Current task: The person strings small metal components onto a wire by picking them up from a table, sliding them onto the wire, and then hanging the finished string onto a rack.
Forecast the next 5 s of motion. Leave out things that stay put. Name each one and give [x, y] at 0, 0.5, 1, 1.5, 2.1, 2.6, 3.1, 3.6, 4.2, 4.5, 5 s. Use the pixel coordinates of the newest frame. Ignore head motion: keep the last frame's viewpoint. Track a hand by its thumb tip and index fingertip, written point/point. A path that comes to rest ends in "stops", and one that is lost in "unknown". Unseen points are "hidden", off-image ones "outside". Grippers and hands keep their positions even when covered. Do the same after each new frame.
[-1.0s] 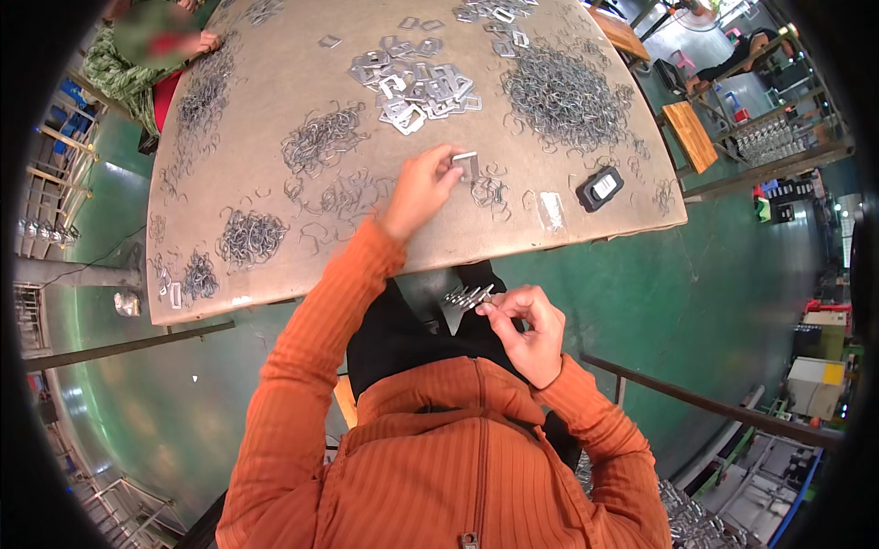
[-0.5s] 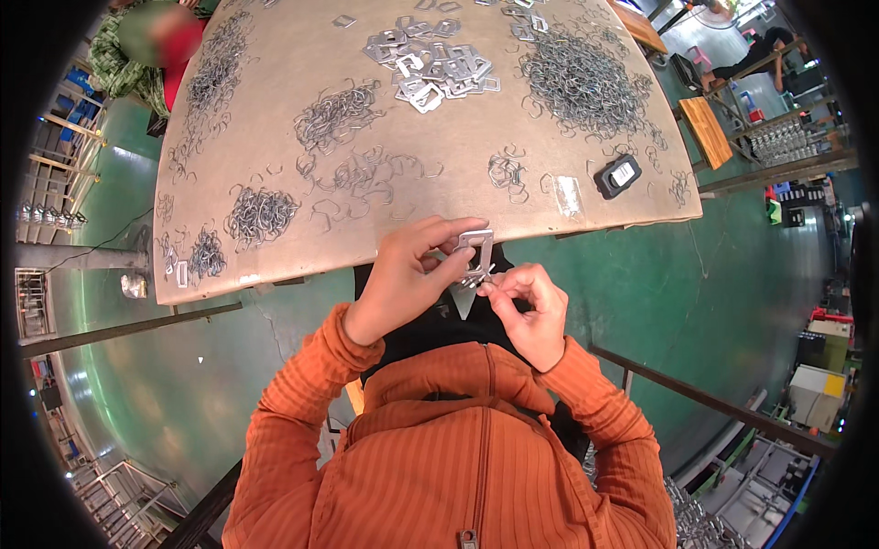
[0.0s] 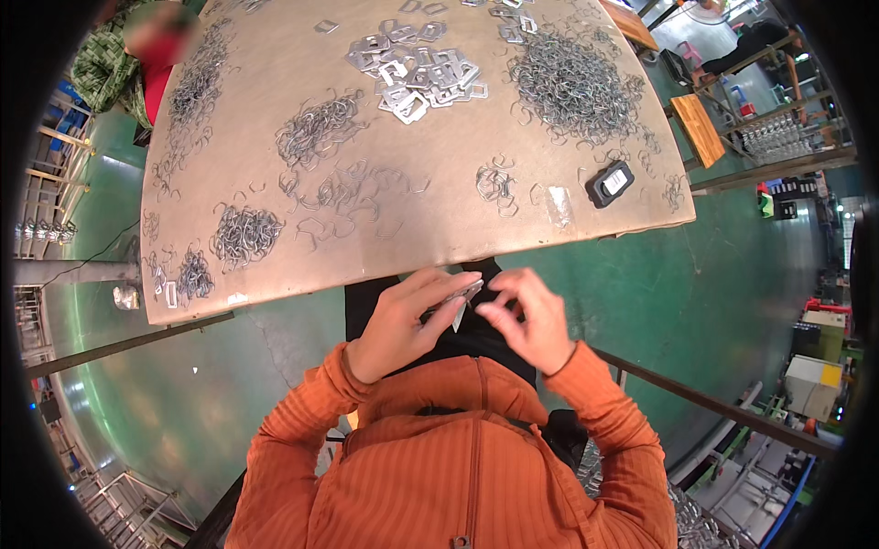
string of linked metal buckles: [467, 294] [478, 303] [478, 305] [476, 304] [471, 299] [485, 295] [472, 298] [477, 302] [484, 294] [482, 296] [484, 303]
flat metal buckle plate: [467, 288] [482, 298] [481, 301] [482, 299] [477, 293] [489, 291] hidden hidden hidden hidden hidden
small curved wire hook: hidden hidden hidden [505, 148] [493, 292] [505, 292] hidden hidden hidden hidden hidden
flat metal buckle plate: hidden hidden hidden hidden hidden hidden [395, 98] [471, 247] [489, 283] [479, 288] [485, 293]
left hand: [457, 303]/[473, 276] [473, 311]/[488, 288] [472, 312]/[487, 289] [473, 309]/[482, 290] [469, 305]/[469, 289] [455, 284]/[457, 274] [415, 125]/[411, 109] [458, 253]/[450, 243] [466, 299]/[462, 289] [463, 302]/[458, 291] [470, 304]/[467, 294]
right hand: [489, 296]/[501, 284] [507, 164]/[510, 160] [510, 154]/[515, 151] [504, 151]/[511, 151] [506, 293]/[503, 289] [501, 304]/[504, 300] [493, 313]/[499, 309] [495, 310]/[500, 307] [488, 306]/[497, 299] [535, 225]/[541, 223] [525, 190]/[530, 190]

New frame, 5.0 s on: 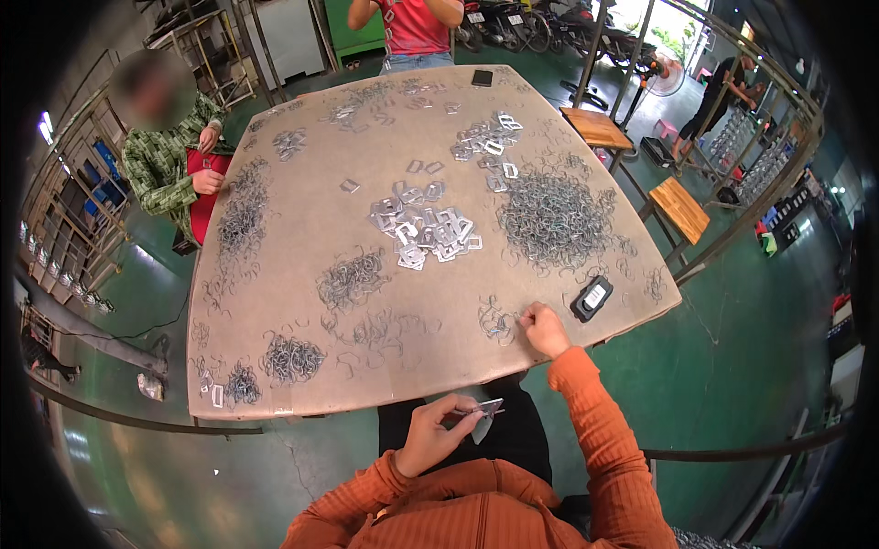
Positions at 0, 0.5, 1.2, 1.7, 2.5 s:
small curved wire hook: hidden [526, 324] [492, 393] [499, 397] hidden
left hand: [477, 415]/[473, 407] [476, 411]/[476, 399] [470, 408]/[469, 399] [460, 389]/[462, 377] [420, 289]/[418, 282]
right hand: [520, 319]/[525, 318] [529, 326]/[527, 322] [496, 399]/[493, 398] [498, 407]/[500, 404] [493, 410]/[494, 406]

